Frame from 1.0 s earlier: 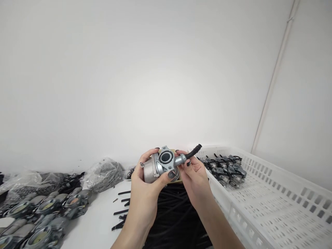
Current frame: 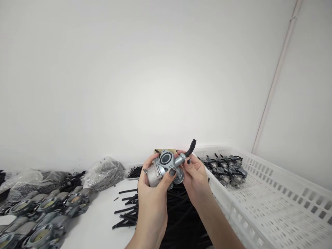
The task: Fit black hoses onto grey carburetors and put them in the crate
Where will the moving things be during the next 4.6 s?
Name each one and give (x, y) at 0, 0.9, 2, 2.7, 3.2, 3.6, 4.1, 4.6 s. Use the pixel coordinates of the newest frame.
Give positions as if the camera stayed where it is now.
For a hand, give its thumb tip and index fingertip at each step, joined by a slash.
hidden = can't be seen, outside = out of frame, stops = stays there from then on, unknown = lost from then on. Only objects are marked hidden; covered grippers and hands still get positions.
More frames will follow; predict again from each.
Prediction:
left hand: (173, 162)/(157, 154) (173, 161)/(156, 154) (173, 162)/(155, 155) (174, 164)/(155, 156) (178, 166)/(158, 157) (169, 161)/(153, 154) stops

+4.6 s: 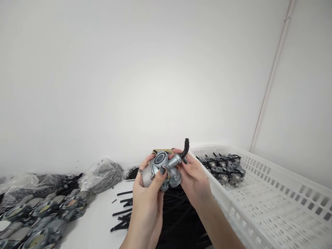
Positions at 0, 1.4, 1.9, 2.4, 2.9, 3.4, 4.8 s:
grey metal carburetor: (159, 170) (163, 172) (165, 171) (164, 174) (192, 177) (186, 192) (99, 158)
metal cap with curved black rubber sleeve: (184, 152) (187, 154) (192, 155) (189, 152) (194, 151) (194, 160) (76, 137)
left hand: (165, 161)/(152, 154) (163, 159)/(159, 155) (173, 162)/(159, 156) (176, 172)/(158, 164) (172, 159)/(174, 150) (181, 170)/(190, 169) (87, 152)/(100, 144)
right hand: (183, 158)/(175, 153) (180, 158)/(175, 155) (189, 153)/(182, 155) (185, 157)/(176, 152) (194, 155)/(188, 148) (194, 158)/(186, 160) (166, 214)/(162, 216)

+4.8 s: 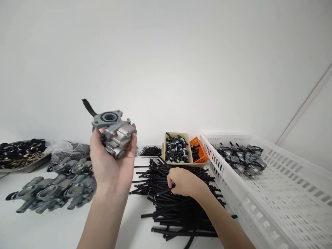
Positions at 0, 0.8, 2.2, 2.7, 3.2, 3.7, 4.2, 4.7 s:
grey metal carburetor: (114, 133) (143, 137) (148, 139) (147, 138) (147, 137) (147, 137) (166, 145) (168, 149)
metal cap with curved black rubber sleeve: (90, 109) (132, 106) (133, 108) (134, 110) (136, 111) (137, 112) (169, 118) (177, 125)
long black rubber hose: (174, 187) (223, 161) (214, 158) (202, 173) (200, 174) (200, 166) (187, 136) (186, 136)
left hand: (103, 126)/(114, 119) (132, 127)/(128, 120) (138, 132)/(128, 123) unknown
right hand: (177, 190)/(173, 191) (222, 140)/(228, 127) (183, 147)/(185, 149) (174, 154)/(177, 155) (168, 153)/(172, 158) (169, 152)/(171, 145) (183, 140)/(183, 138) (184, 139)/(180, 144)

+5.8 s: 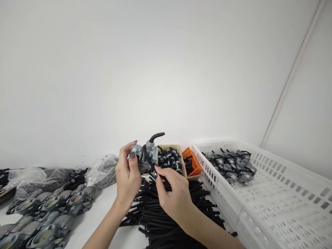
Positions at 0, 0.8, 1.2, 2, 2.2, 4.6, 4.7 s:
grey metal carburetor: (145, 157) (149, 159) (150, 160) (155, 166) (159, 171) (244, 156) (244, 158)
metal cap with curved black rubber sleeve: (154, 138) (156, 139) (158, 139) (158, 138) (165, 142) hidden hidden
long black rubber hose: (154, 167) (156, 165) (153, 163) (156, 173) (159, 184) hidden hidden
left hand: (132, 152)/(136, 144) (135, 155)/(139, 146) (133, 152)/(143, 146) (149, 151)/(153, 150) (154, 154)/(159, 154) (140, 148)/(149, 147) (142, 149)/(150, 148)
right hand: (159, 175)/(151, 171) (165, 168)/(164, 176) (155, 174)/(164, 147) (163, 166)/(163, 150) (174, 156)/(171, 144) (251, 153)/(255, 151) (252, 153)/(255, 152)

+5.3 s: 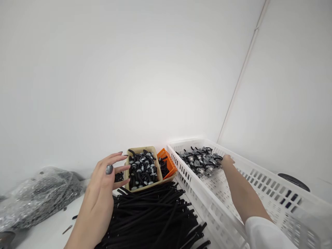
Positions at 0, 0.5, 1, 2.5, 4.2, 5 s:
metal cap with curved black rubber sleeve: hidden hidden hidden (176, 146) (164, 178) (176, 172)
left hand: (110, 162)/(123, 159) (62, 166)/(93, 163) unknown

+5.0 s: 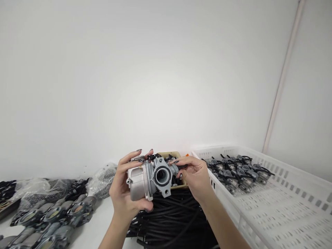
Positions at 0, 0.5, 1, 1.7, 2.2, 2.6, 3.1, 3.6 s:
grey metal carburetor: (150, 179) (148, 178) (152, 178) (150, 175) (147, 174) (149, 175) (142, 171) (153, 176)
metal cap with curved black rubber sleeve: (179, 168) (179, 169) (181, 168) (181, 161) (176, 164) (177, 163) (175, 164) (179, 170)
left hand: (152, 207)/(142, 164) (148, 205)/(141, 164) (153, 200)/(144, 163) (150, 197)/(141, 163) (147, 193)/(137, 161) (151, 191)/(139, 161) (143, 186)/(133, 159) (153, 191)/(144, 162)
right hand: (174, 172)/(176, 166) (173, 174)/(178, 168) (174, 171)/(176, 165) (173, 165)/(173, 174) (178, 167)/(173, 159) (184, 170)/(181, 150) (179, 173)/(169, 158) (177, 154)/(175, 163)

